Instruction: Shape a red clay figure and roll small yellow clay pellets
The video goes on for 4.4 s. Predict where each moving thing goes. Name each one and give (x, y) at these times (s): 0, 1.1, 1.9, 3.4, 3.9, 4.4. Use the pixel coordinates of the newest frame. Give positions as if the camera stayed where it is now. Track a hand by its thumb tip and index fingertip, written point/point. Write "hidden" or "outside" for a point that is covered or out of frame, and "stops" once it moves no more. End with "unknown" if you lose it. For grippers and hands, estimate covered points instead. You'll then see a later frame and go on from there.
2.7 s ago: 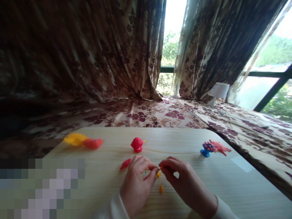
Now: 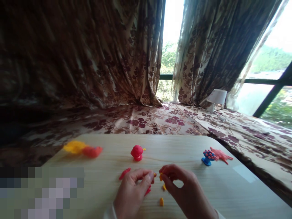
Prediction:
small yellow clay pellet: (161, 177) hidden (167, 172) stops
left hand: (155, 174)/(159, 179) (152, 158)/(153, 158) (151, 156)/(151, 166) (141, 161)/(161, 155) outside/(130, 207) unknown
right hand: (162, 176)/(161, 180) (165, 159)/(159, 161) (165, 163)/(158, 162) (134, 186)/(135, 151) outside/(109, 182) (132, 182)/(133, 158)

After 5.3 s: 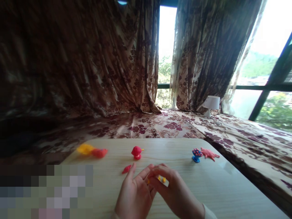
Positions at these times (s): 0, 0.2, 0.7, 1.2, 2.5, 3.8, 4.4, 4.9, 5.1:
tiny yellow clay pellet: (148, 181) hidden hidden hidden hidden hidden (169, 170) stops
small yellow clay pellet: (161, 167) (161, 167) (161, 167) (161, 167) (161, 167) (161, 167) (161, 167) (159, 168) (135, 198)
left hand: (142, 163)/(155, 163) (140, 162)/(155, 160) (127, 161)/(145, 155) (124, 160)/(146, 154) (124, 162)/(144, 156) (132, 167)/(141, 163) (132, 166)/(141, 163) (132, 167)/(142, 164) (132, 167)/(147, 165)
right hand: (151, 179)/(148, 184) (142, 189)/(138, 194) (128, 211)/(123, 192) (131, 212)/(125, 190) (132, 215)/(127, 190) (175, 169)/(168, 172) (171, 161)/(166, 164) (160, 169)/(157, 173) (140, 194)/(135, 201)

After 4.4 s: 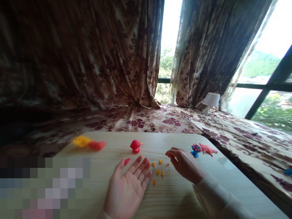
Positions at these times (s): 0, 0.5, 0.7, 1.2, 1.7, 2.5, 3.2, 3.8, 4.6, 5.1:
small yellow clay pellet: (161, 162) (158, 162) (133, 193) hidden hidden hidden hidden hidden hidden (137, 189)
left hand: (131, 160)/(140, 157) (131, 161)/(141, 158) (131, 162)/(146, 159) (120, 163)/(141, 155) (117, 160)/(141, 152) (123, 162)/(146, 158) (123, 163)/(149, 157) (121, 163)/(148, 157) (120, 162)/(146, 156) (124, 163)/(146, 156)
right hand: (170, 156)/(165, 158) (159, 163)/(156, 168) (139, 188)/(133, 196) outside/(120, 198) (130, 210)/(122, 194) (126, 212)/(124, 189) (126, 217)/(121, 193) (127, 216)/(121, 192) outside/(123, 194) (140, 212)/(136, 181)

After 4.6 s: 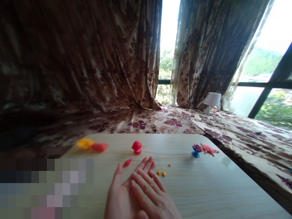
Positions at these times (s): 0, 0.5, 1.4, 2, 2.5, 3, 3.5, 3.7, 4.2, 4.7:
small yellow clay pellet: hidden (140, 187) hidden hidden hidden (163, 168) stops
small yellow clay pellet: (164, 174) (164, 174) (164, 174) (164, 174) (164, 174) (164, 174) (149, 194) hidden hidden hidden
left hand: (123, 162)/(147, 156) (127, 163)/(148, 156) (119, 162)/(143, 153) (139, 164)/(151, 162) (132, 165)/(140, 164) (131, 165)/(139, 165) (137, 167)/(147, 165) (138, 167)/(151, 165) (121, 162)/(142, 154) (117, 163)/(144, 155)
right hand: (131, 218)/(126, 192) (142, 209)/(138, 180) (134, 210)/(127, 195) (154, 167)/(149, 166) (165, 159)/(158, 161) (167, 171)/(166, 175) (156, 190)/(151, 198) (141, 198)/(136, 207) (139, 201)/(127, 196) unknown

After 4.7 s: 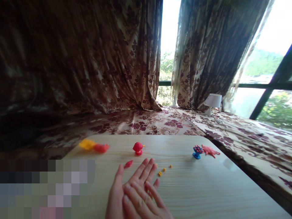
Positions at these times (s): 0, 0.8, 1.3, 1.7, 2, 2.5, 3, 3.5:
left hand: (118, 164)/(145, 157) (123, 164)/(147, 159) (118, 163)/(144, 156) (126, 163)/(150, 159) (123, 162)/(147, 155) (126, 165)/(149, 160) (131, 162)/(147, 158) (125, 167)/(134, 160)

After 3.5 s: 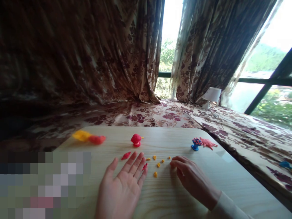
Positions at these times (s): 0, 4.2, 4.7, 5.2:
left hand: (122, 159)/(132, 152) (121, 158)/(144, 153) (114, 158)/(139, 150) (119, 157)/(143, 151)
right hand: (181, 169)/(171, 171) (134, 195)/(123, 187) (134, 197)/(124, 190) (131, 202)/(122, 192)

